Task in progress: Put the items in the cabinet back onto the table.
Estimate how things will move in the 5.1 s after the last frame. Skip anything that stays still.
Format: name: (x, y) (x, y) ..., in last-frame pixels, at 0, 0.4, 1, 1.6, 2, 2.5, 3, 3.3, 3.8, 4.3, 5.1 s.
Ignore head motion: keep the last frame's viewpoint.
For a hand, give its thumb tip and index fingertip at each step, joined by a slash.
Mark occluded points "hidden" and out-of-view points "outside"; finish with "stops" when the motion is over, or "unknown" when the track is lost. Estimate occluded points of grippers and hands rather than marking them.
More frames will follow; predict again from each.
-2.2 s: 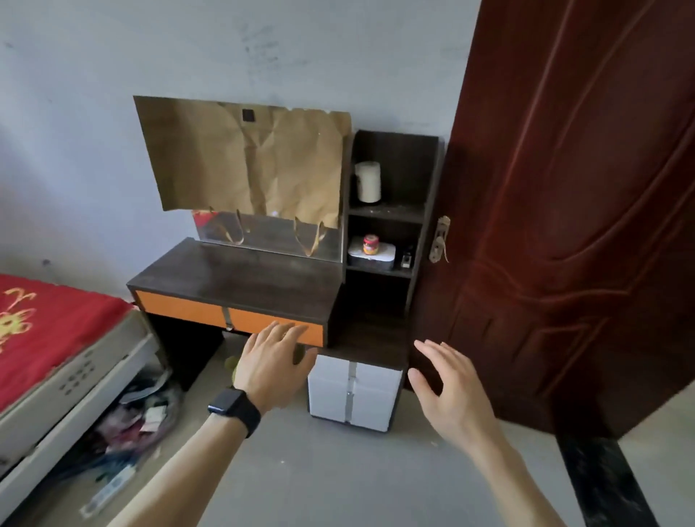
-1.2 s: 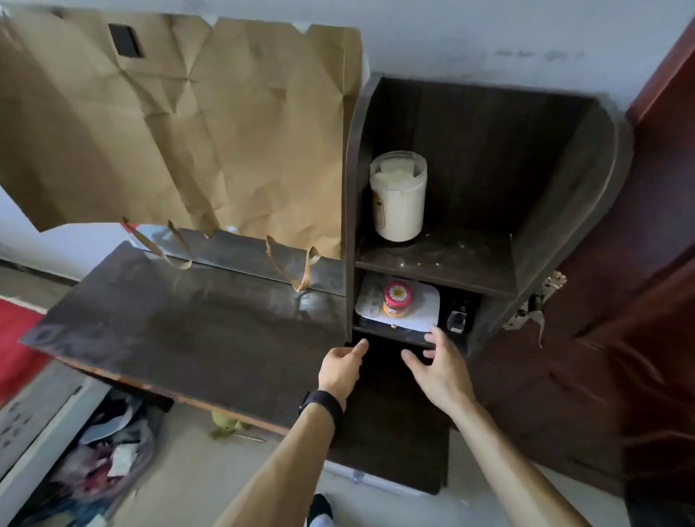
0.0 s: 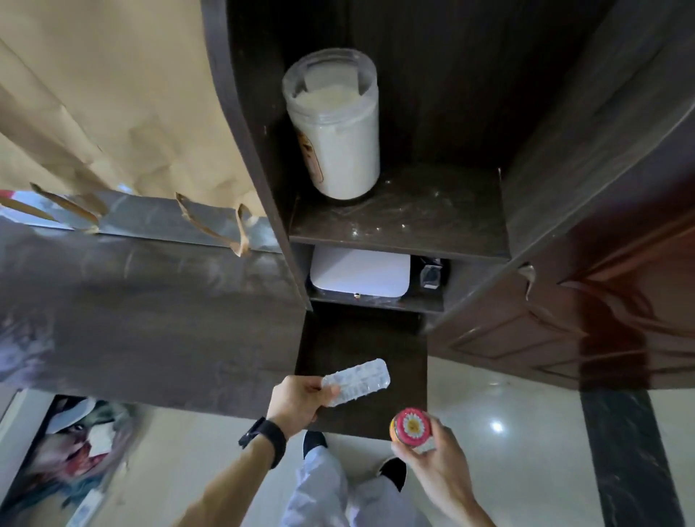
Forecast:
small jar with red flower lid: (410, 428) (380, 407) (364, 390) stops
clear plastic compartment case: (356, 381) (370, 366) (360, 358) stops
white jewelry box: (359, 272) (359, 272) (359, 272) (359, 272) (359, 272) (362, 272) (360, 347) (291, 385) (153, 311) (153, 269) (150, 265)
left hand: (338, 383)/(335, 392) (355, 359)/(349, 357) (343, 351)/(335, 343) (342, 351)/(329, 339) (317, 355)/(292, 307) (311, 317)/(290, 259) (324, 361)/(309, 356) (252, 410)/(258, 409) (109, 324)/(113, 329) (107, 274)/(118, 276) (108, 276)/(112, 267)
right hand: (388, 443)/(412, 418) (363, 420)/(386, 397) (350, 403)/(373, 379) (354, 411)/(379, 381) (392, 351)/(406, 342) (389, 290)/(402, 296) (391, 378)/(403, 360) (325, 410)/(336, 386) (215, 359)/(238, 319) (213, 368)/(236, 321) (211, 366)/(238, 324)

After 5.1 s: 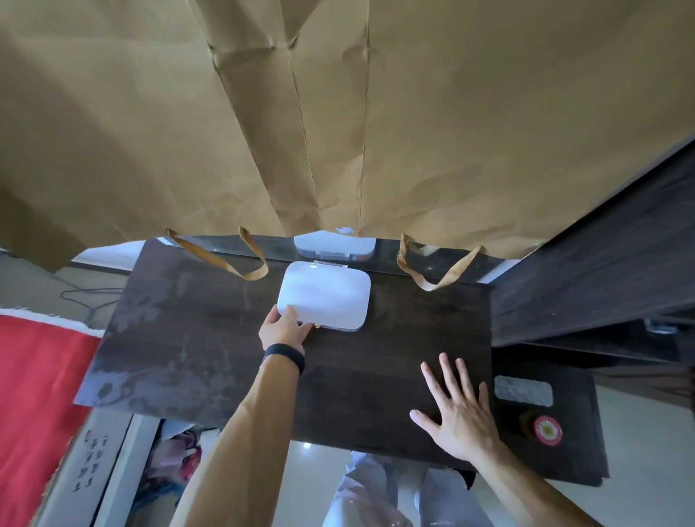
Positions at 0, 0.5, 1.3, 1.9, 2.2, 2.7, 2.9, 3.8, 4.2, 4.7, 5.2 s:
small clear perfume bottle: (660, 326) (660, 326) (660, 326) (664, 320) outside outside outside (469, 350) (471, 324) (473, 310) (470, 287)
black perfume bottle: (681, 304) (681, 304) (681, 304) (681, 304) (681, 304) (673, 305) (675, 321) (446, 328) (450, 314) (455, 300) (455, 285)
left hand: (290, 310)/(293, 301) (294, 309)/(284, 308) (604, 406)/(604, 352) (608, 385)/(587, 347) (655, 341)/(620, 299) (680, 320)/(641, 280) (684, 338)/(648, 301) (452, 344)/(437, 315) (441, 338)/(430, 304) (442, 352)/(452, 310) (439, 343)/(451, 297)
right hand: (413, 411)/(426, 363) (416, 410)/(428, 362) (666, 363)/(693, 351) (667, 327)/(681, 332) outside outside outside (463, 356)/(478, 362) (462, 339)/(487, 330) (457, 353)/(475, 312) (452, 336)/(476, 295)

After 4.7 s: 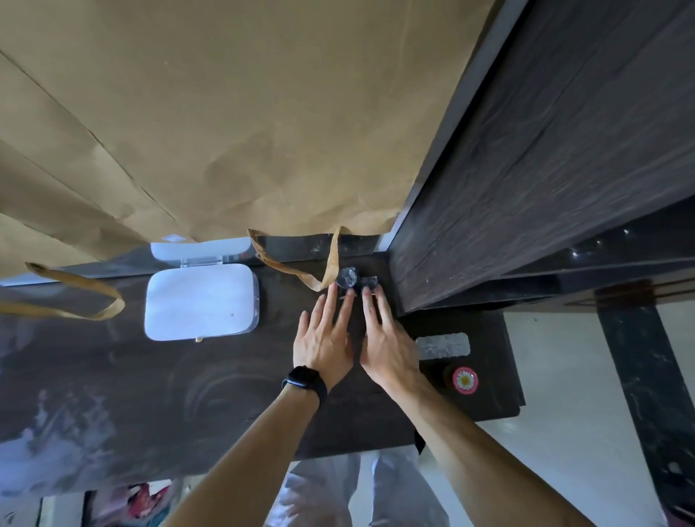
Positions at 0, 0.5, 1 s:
small clear perfume bottle: (369, 285) (365, 260) (366, 261)
black perfume bottle: (346, 279) (345, 263) (344, 265)
left hand: (345, 337)/(347, 290) (341, 327)/(345, 276) (340, 334)/(344, 283)
right hand: (359, 335)/(370, 287) (354, 317)/(371, 268) (370, 320)/(368, 272)

